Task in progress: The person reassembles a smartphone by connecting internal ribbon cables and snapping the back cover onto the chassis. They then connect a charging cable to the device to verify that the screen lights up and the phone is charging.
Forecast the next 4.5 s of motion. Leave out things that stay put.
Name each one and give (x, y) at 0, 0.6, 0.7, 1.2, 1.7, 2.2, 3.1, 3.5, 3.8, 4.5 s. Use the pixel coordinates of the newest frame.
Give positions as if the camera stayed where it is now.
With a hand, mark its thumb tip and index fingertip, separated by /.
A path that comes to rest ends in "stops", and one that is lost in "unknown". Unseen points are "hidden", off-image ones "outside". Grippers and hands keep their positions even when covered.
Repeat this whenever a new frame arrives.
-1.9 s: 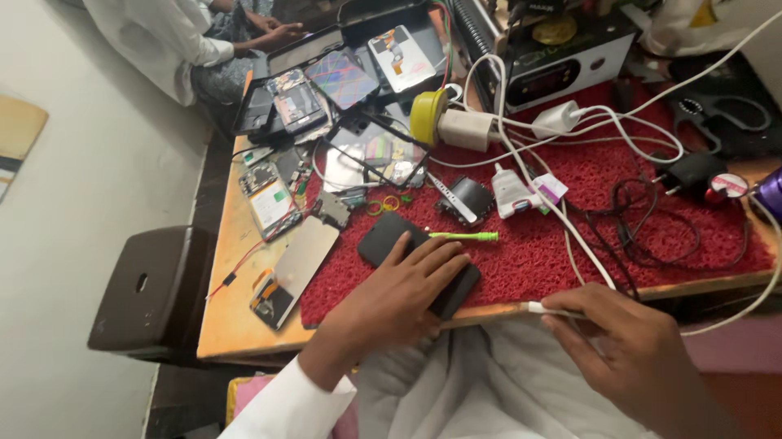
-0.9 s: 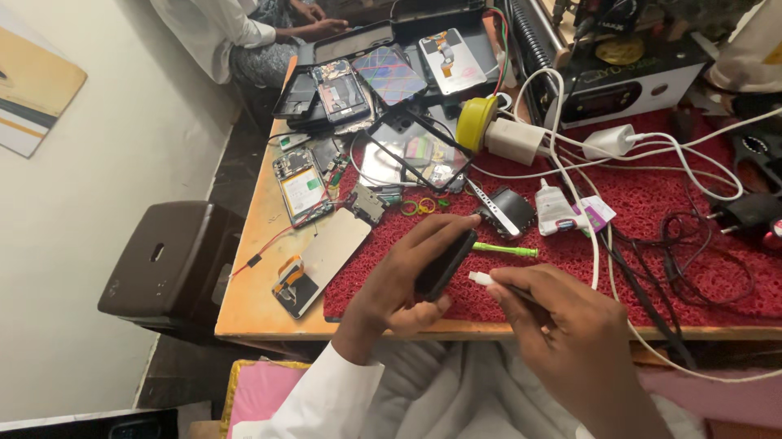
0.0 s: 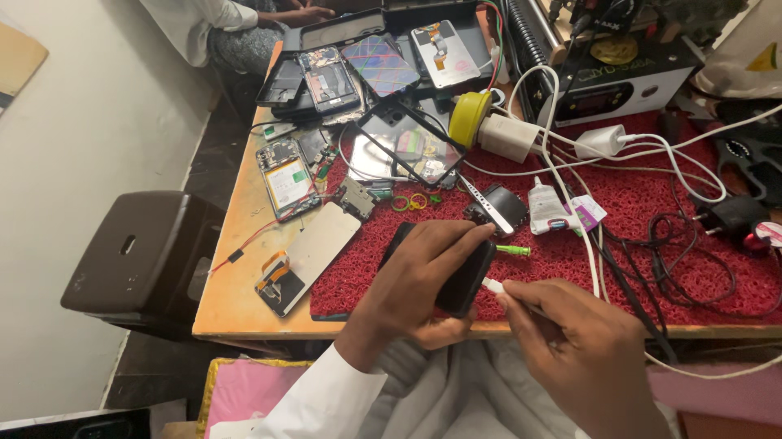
black smartphone: (445, 271) (449, 271) (449, 271) (448, 270) (449, 273) (452, 276) (452, 271) (459, 272) (456, 245) (417, 270)
white charging cable: (494, 285) (498, 289) (501, 289) (504, 294) (508, 297) (529, 304) (529, 302) (540, 314) (525, 317) (488, 322)
left hand: (469, 313)/(486, 225) (477, 321)/(493, 227) (480, 322)/(494, 227) (485, 327)/(499, 236) (494, 338)/(501, 239) (505, 312)/(513, 253) (514, 303)/(513, 249) (535, 360)/(523, 248) (377, 263)/(354, 230) (342, 265)/(381, 211)
right hand: (507, 302)/(510, 283) (508, 304)/(514, 290) (510, 304)/(515, 290) (520, 306)/(518, 294) (519, 307)/(521, 291) (536, 314)/(542, 302) (536, 313)/(537, 302) (520, 293)/(504, 279) (510, 300)/(505, 260) (444, 325)/(451, 251)

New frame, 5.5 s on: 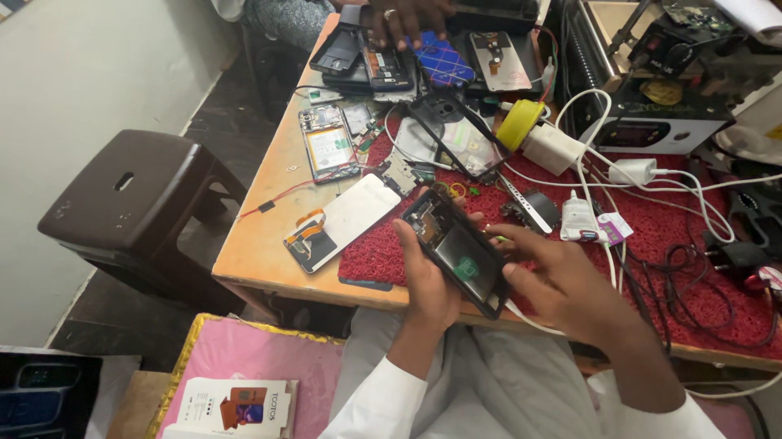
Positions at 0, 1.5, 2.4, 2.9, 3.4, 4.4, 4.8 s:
black smartphone: (456, 251) (470, 250) (471, 249) (475, 235) (476, 227) stops
white charging cable: (517, 311) (528, 295) (521, 292) hidden hidden (528, 312) (528, 312)
left hand: (393, 225)/(450, 196) (403, 211)/(440, 193) (406, 214)/(445, 197) (404, 213)/(453, 201) (402, 218)/(454, 204) (449, 227)/(425, 197) (443, 228)/(428, 200)
right hand: (509, 271)/(489, 232) (518, 314)/(520, 309) (509, 315)/(509, 290) (454, 307)/(482, 192) (437, 312)/(456, 207) (494, 233)/(482, 200) (496, 226)/(489, 194)

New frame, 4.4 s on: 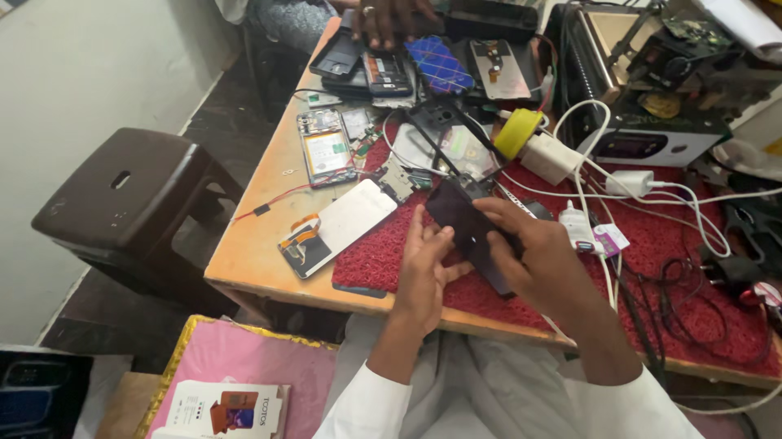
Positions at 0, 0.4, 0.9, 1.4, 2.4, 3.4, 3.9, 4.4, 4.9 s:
left hand: (445, 232)/(422, 201) (439, 233)/(424, 204) (444, 236)/(441, 205) stops
right hand: (490, 239)/(479, 206) (492, 232)/(485, 200) (489, 246)/(485, 204) (491, 248)/(504, 219) (491, 245)/(499, 213) stops

